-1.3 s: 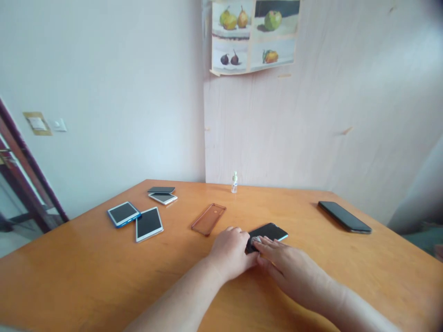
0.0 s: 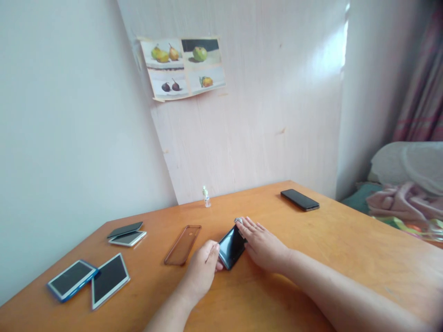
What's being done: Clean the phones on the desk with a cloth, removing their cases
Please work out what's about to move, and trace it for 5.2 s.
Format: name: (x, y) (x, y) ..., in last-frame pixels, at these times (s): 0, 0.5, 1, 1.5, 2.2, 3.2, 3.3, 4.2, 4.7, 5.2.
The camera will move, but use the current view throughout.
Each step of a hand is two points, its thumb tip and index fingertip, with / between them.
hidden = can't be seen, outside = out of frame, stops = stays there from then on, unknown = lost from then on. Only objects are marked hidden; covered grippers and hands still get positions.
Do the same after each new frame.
small white cleaning cloth: (239, 221) (239, 225) (239, 228) (239, 228) (237, 231) (229, 236) (221, 245) (225, 238) (230, 237) (243, 234)
left hand: (220, 244)/(222, 256) (221, 243)/(223, 249) (220, 243)/(223, 247) (221, 245)/(222, 240) (216, 244)/(218, 239) (221, 254)/(225, 240) (222, 255)/(226, 240) (224, 255)/(229, 240) (221, 252)/(224, 240) (219, 251)/(220, 238)
right hand: (249, 246)/(236, 224) (240, 248)/(235, 228) (239, 251)/(236, 230) (236, 253)/(235, 230) (235, 259)/(234, 232) (234, 257)/(228, 237) (231, 263)/(222, 243) (232, 261)/(225, 238) (233, 267)/(229, 239) (239, 261)/(240, 235)

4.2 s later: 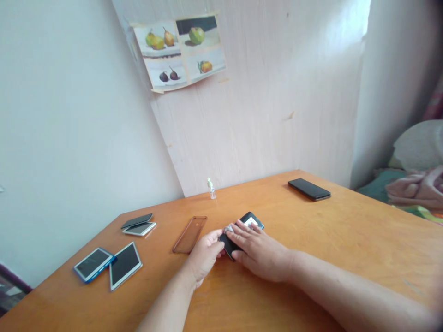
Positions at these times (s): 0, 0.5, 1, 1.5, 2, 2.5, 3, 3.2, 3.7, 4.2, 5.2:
small white cleaning cloth: (229, 229) (234, 228) (248, 224) (235, 234) (228, 240) (231, 232) (247, 236) (247, 236) (249, 229) stops
left hand: (229, 244)/(233, 231) (226, 242)/(228, 230) (223, 241)/(225, 228) (221, 241)/(225, 229) (224, 242)/(229, 231) (225, 246)/(231, 233) (227, 247)/(233, 234) (230, 247)/(236, 236) (230, 248)/(236, 238) stops
right hand: (236, 250)/(229, 228) (237, 256)/(233, 229) (243, 250)/(244, 226) (237, 265)/(234, 235) (235, 263)/(228, 238) (239, 247)/(230, 234) (249, 231)/(246, 231) (250, 231)/(248, 233) (250, 228)/(249, 230) (252, 227)/(252, 231) (251, 227)/(247, 227)

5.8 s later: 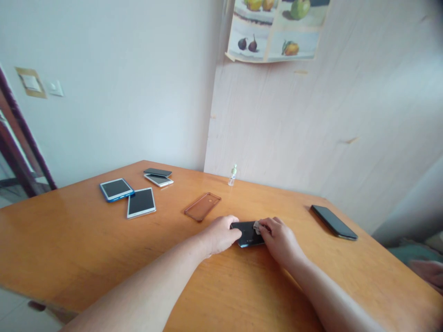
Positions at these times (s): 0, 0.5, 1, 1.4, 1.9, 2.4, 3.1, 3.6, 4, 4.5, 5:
small white cleaning cloth: (258, 228) (259, 231) (241, 233) (241, 234) (243, 235) (247, 239) (246, 243) (242, 244) (250, 237) (250, 236) (251, 231)
left hand: (240, 235)/(244, 230) (247, 258)/(239, 232) (243, 254)/(240, 223) stops
right hand: (263, 227)/(258, 227) (264, 228)/(260, 230) (248, 240)/(239, 236) (250, 237)/(239, 235) (249, 237)/(241, 236) (252, 238)/(253, 242) (252, 243)/(254, 246) (248, 245)/(250, 250) (256, 238)/(254, 242) (256, 236)/(251, 239) (256, 235)/(248, 232)

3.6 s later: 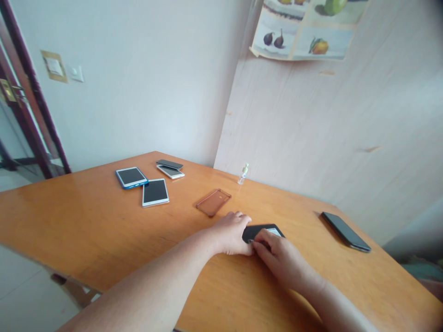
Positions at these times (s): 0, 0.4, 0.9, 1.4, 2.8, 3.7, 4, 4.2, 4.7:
small white cleaning cloth: (253, 243) (261, 237) (261, 235) (262, 231) (265, 228) (267, 239) (255, 251) (269, 240) (276, 236)
right hand: (260, 244)/(260, 250) (267, 238)/(264, 242) (268, 237)/(261, 238) (267, 236)/(258, 231) (267, 237)/(260, 227) (274, 240)/(260, 235) (263, 247)/(250, 247) (275, 241)/(268, 243) (281, 239)/(278, 240)

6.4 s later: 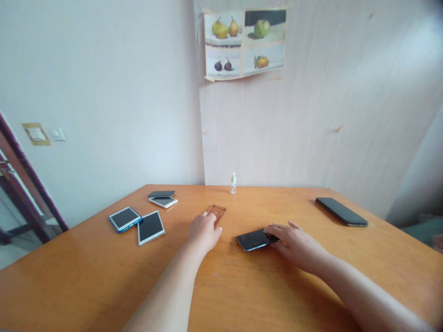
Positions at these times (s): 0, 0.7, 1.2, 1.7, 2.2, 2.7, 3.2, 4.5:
black phone with white label: (257, 240) (255, 236) (257, 229) (265, 218) stops
translucent brown phone case: (213, 217) (228, 210) (232, 212) (246, 235) (248, 239) (257, 245) (257, 245) (248, 247)
small white cleaning cloth: (268, 233) (267, 232) (280, 233) (293, 234) (280, 226) (274, 229) (272, 229) hidden
left hand: (220, 227)/(217, 224) (218, 209)/(217, 212) (221, 211)/(218, 212) (234, 225)/(234, 229) (249, 262)/(237, 233) (253, 271)/(246, 235) (254, 270)/(246, 234) (251, 265)/(244, 222)
right hand: (277, 243)/(264, 235) (270, 245)/(262, 234) (268, 236)/(266, 229) (293, 225)/(291, 221) (283, 227)/(281, 229) (277, 232)/(276, 235) (276, 234)/(269, 235) (249, 242)/(242, 243)

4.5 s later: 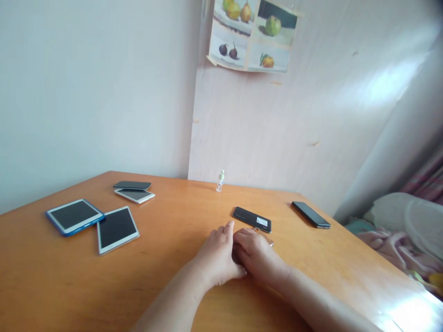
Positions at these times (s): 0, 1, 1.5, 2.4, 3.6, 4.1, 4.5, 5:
translucent brown phone case: (239, 251) (243, 248) (245, 247) (247, 248) (246, 247) (248, 247) (256, 234) (249, 245)
small white cleaning cloth: hidden (236, 249) (249, 256) (256, 239) hidden hidden hidden (264, 221)
left hand: (242, 271)/(234, 224) (242, 270)/(235, 228) (242, 270)/(236, 230) (242, 268)/(237, 231) (241, 270)/(238, 249) (242, 269)/(238, 251) (245, 238)/(238, 253) (239, 239)/(234, 235)
right hand: (240, 245)/(232, 247) (249, 249)/(242, 250) (260, 255)/(255, 255) (262, 240)/(257, 243) (262, 255)/(255, 257) (269, 252)/(265, 253) (278, 218)/(275, 220) (268, 225)/(267, 226)

